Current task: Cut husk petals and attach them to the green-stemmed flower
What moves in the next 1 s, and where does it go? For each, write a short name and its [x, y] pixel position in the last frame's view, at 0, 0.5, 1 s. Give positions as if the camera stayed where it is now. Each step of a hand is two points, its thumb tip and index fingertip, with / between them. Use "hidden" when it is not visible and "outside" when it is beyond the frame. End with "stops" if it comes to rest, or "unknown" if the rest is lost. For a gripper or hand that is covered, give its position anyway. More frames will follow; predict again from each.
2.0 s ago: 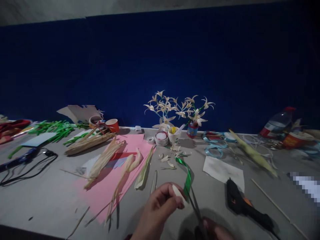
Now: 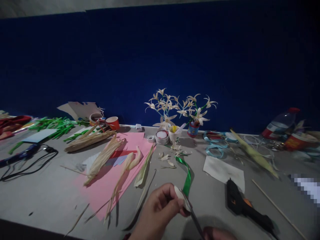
small pale husk petal: [182, 198] [181, 199] [191, 215]
left hand: [189, 198]/[183, 208] [187, 200]/[180, 208] [186, 224]/[186, 226]

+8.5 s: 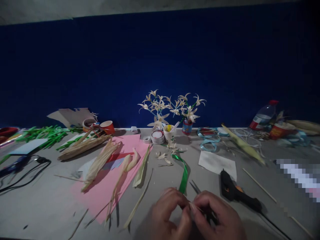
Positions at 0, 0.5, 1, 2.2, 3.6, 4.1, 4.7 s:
small pale husk petal: [190, 205] [195, 208] [197, 205] [201, 205] [197, 209] stops
left hand: [185, 206]/[189, 216] [186, 207]/[194, 203] [185, 204]/[192, 199] [192, 205]/[201, 210] [187, 208]/[195, 218] [185, 208]/[194, 219] [183, 210]/[191, 220]

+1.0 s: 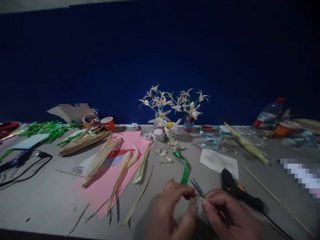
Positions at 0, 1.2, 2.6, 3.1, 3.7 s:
left hand: [186, 203]/[194, 198] [194, 204]/[203, 209] [189, 207]/[197, 218] [187, 207]/[195, 218] [184, 208]/[192, 220]

